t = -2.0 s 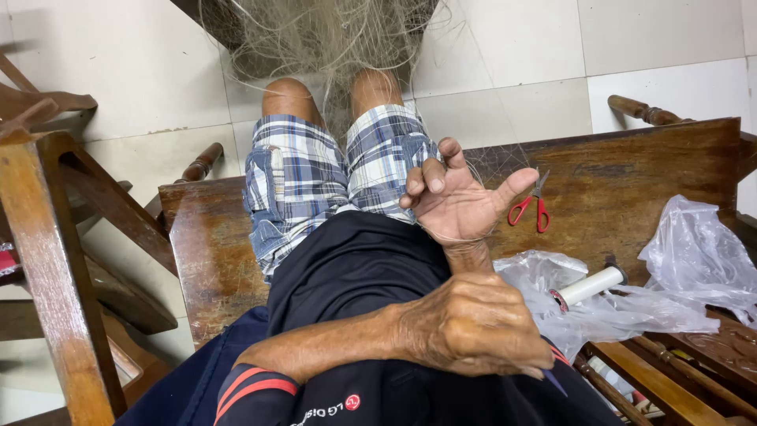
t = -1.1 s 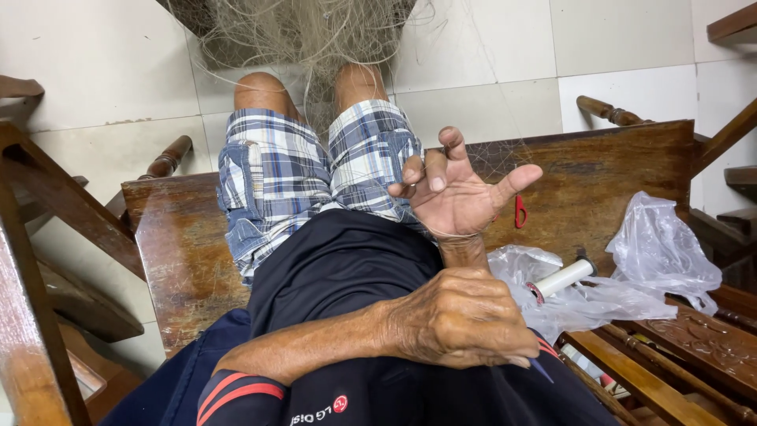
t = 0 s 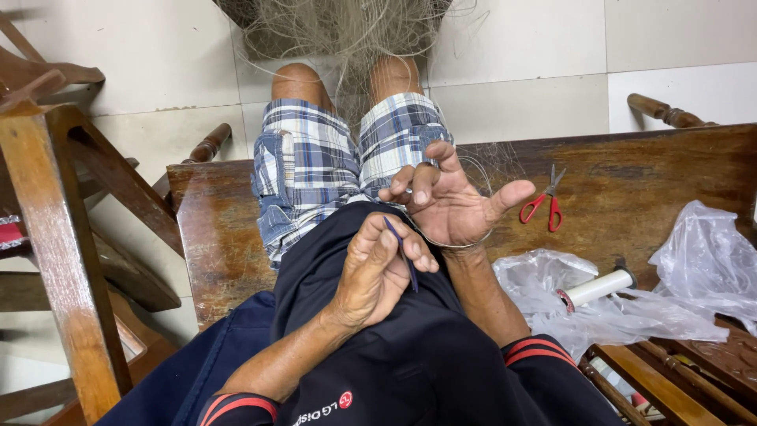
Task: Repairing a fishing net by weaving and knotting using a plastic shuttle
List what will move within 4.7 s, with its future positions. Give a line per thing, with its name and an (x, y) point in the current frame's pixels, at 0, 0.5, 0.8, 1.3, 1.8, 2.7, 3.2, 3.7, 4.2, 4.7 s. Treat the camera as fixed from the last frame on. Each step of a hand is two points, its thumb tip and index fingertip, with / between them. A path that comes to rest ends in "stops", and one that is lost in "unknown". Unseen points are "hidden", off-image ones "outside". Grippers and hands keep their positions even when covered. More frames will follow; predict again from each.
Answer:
blue plastic netting shuttle: (402, 252) (395, 249) (393, 238) (390, 241) (410, 231) (421, 224) (410, 207) (398, 196) (404, 194) (404, 203)
translucent nylon fishing net: (349, 38) (361, 34) (351, 33) (346, 36) (345, 37) (341, 43) (341, 43) (337, 38) (339, 37) (333, 30)
left hand: (389, 235)/(404, 233) (383, 220)/(393, 220) (390, 212)/(400, 207) (391, 223)/(385, 209) (408, 238)/(407, 226) (415, 233)/(412, 221) (402, 218)/(403, 207) (391, 205)/(393, 200) (394, 204)/(396, 195) (410, 210)/(407, 182)
right hand: (532, 191)/(431, 153) (536, 201)/(435, 167) (535, 199)/(436, 164) (536, 203)/(436, 172) (540, 211)/(433, 171) (551, 211)/(450, 172) (543, 229)/(443, 180) (525, 244)/(428, 187) (528, 240)/(428, 190) (527, 232)/(426, 180)

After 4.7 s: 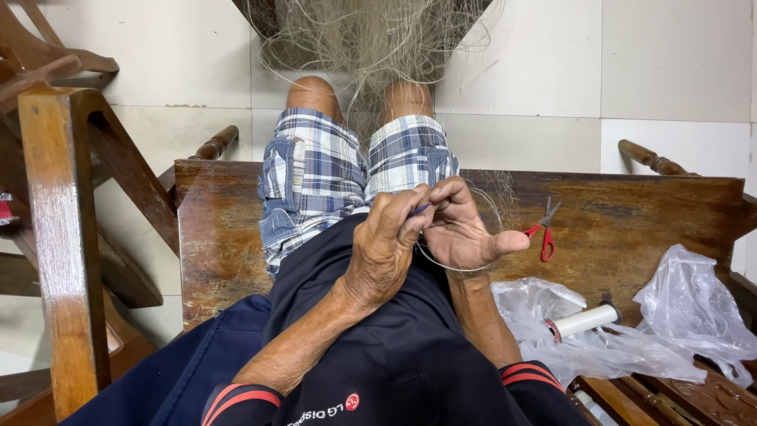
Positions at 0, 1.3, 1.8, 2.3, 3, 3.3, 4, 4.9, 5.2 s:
blue plastic netting shuttle: (418, 209) hidden (444, 245) (485, 299) (510, 318) (518, 325) (521, 349) (476, 331) (447, 340)
translucent nylon fishing net: (367, 45) (365, 48) (362, 48) (360, 56) (363, 59) (365, 60) (364, 59) (370, 46) (389, 44)
left hand: (423, 217)/(422, 190) (432, 220)/(437, 202) (466, 261)/(472, 249) (514, 322)/(518, 317) (534, 331)/(535, 330) (537, 338)/(544, 340) (567, 371)/(564, 365) (517, 351)/(527, 352) (439, 337)/(465, 316)
right hand: (529, 249)/(436, 193) (531, 231)/(441, 222) (513, 225)/(435, 216) (514, 215)/(447, 209) (507, 198)/(453, 192) (478, 192)/(454, 183) (472, 178)/(461, 168) (481, 161)/(476, 165) (477, 161)/(473, 165)

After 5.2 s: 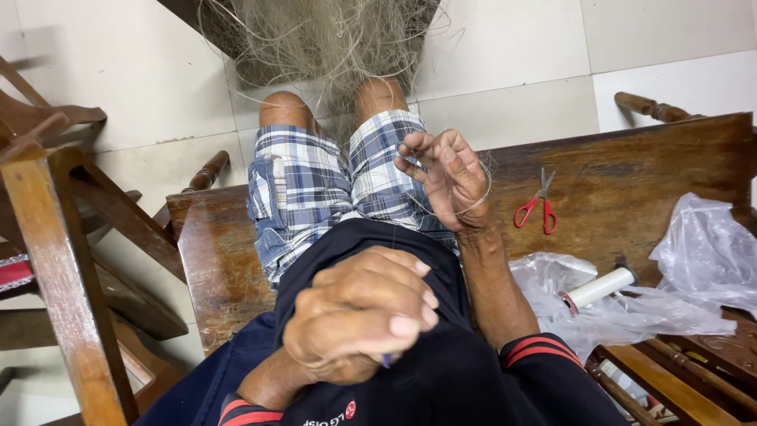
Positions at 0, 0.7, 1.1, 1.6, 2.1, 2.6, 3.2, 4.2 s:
blue plastic netting shuttle: (387, 359) (333, 294) (335, 299) (373, 303) (415, 313) (419, 318) (427, 317) (423, 332)
left hand: (377, 357)/(406, 329) (340, 293)/(359, 276) (341, 298)/(361, 282) (380, 306)/(401, 291) (415, 317)/(438, 301) (418, 320)/(439, 305) (426, 320)/(446, 305) (423, 333)/(441, 320)
right hand: (443, 152)/(440, 156) (453, 154)/(453, 160) (477, 148)/(473, 149) (485, 123)/(464, 135) (482, 127)/(461, 138) (466, 132)/(452, 129) (502, 140)/(439, 123) (433, 166)/(441, 110)

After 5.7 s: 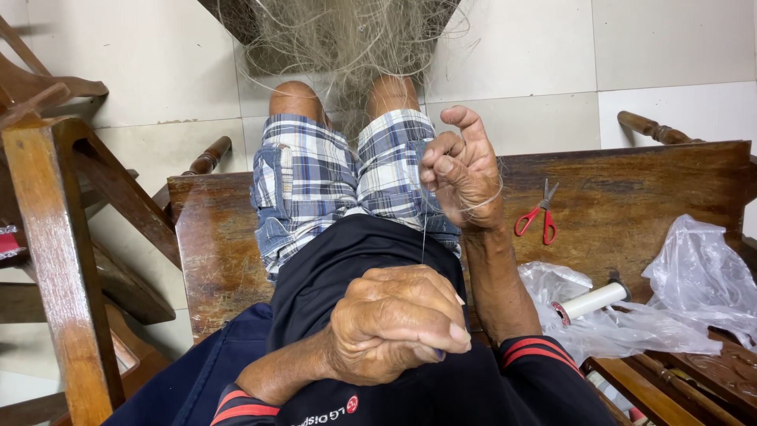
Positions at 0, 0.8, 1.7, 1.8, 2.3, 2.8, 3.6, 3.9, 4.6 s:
blue plastic netting shuttle: (438, 353) (443, 370) (533, 372) (542, 358) (570, 310) (588, 279) (615, 231) (619, 238) (660, 238)
translucent nylon fishing net: (343, 45) (347, 47) (345, 49) (345, 48) (340, 49) (337, 48) (346, 42) (349, 40) (351, 29)
left hand: (438, 350)/(454, 338) (436, 366)/(460, 357) (521, 368)/(542, 353) (539, 356)/(560, 340) (561, 319)/(581, 298) (567, 291)/(583, 273) (436, 199)/(443, 184) (434, 160)/(438, 147) (392, 119)/(409, 121)
right hand: (438, 159)/(448, 118) (439, 171)/(445, 133) (468, 163)/(466, 132) (483, 150)/(476, 125) (477, 169)/(471, 153) (499, 220)/(528, 168) (600, 235)/(579, 223) (599, 242)/(578, 227) (626, 238)/(615, 221)

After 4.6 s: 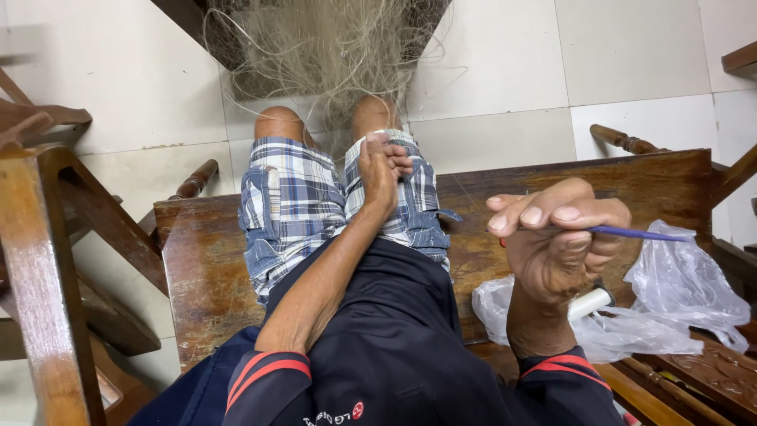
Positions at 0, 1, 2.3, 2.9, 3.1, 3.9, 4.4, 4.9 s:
blue plastic netting shuttle: (606, 231) (547, 230) (436, 218) (436, 212) (453, 199) (364, 177) (367, 174) (364, 169)
translucent nylon fishing net: (329, 52) (294, 57) (253, 53) (260, 61) (240, 61) (216, 58) (205, 61) (205, 60)
left hand: (371, 135)/(387, 136) (277, 199)/(291, 192) (172, 245)/(205, 190) (220, 256)/(265, 193) (220, 263)/(268, 191) (210, 274)/(256, 201) (200, 284)/(262, 212) (203, 280)/(263, 207)
right hand: (577, 233)/(567, 218) (524, 235)/(513, 222) (424, 227)/(412, 217) (429, 219)/(416, 214) (439, 207)/(427, 196) (356, 180)/(342, 175) stops

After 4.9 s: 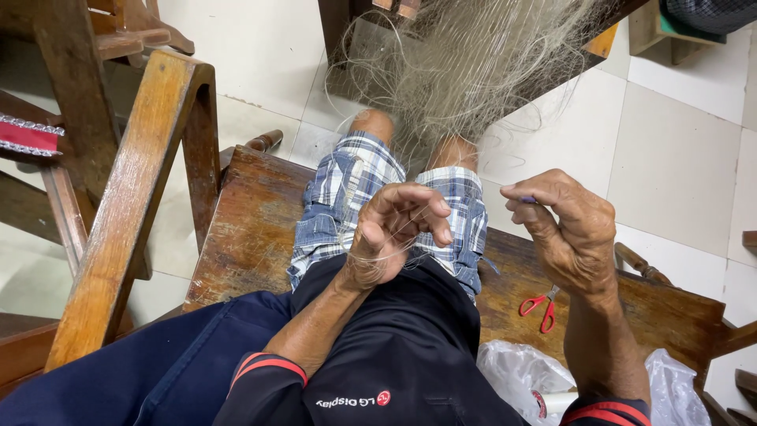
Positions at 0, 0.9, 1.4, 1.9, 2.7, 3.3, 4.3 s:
blue plastic netting shuttle: (528, 200) (472, 183) (473, 176) (477, 188) (474, 200) (481, 184) (602, 127)
left hand: (369, 234)/(428, 196) (358, 232)/(423, 192) (357, 231)/(421, 187) (356, 226)/(431, 197) (362, 218)/(447, 205) (367, 227)/(447, 219) (360, 219)/(425, 221)
right hand: (518, 202)/(506, 194) (489, 177)/(472, 168) (499, 164)/(475, 155) (498, 181)/(472, 172) (488, 202)/(469, 189) (496, 184)/(478, 173) (620, 116)/(630, 101)

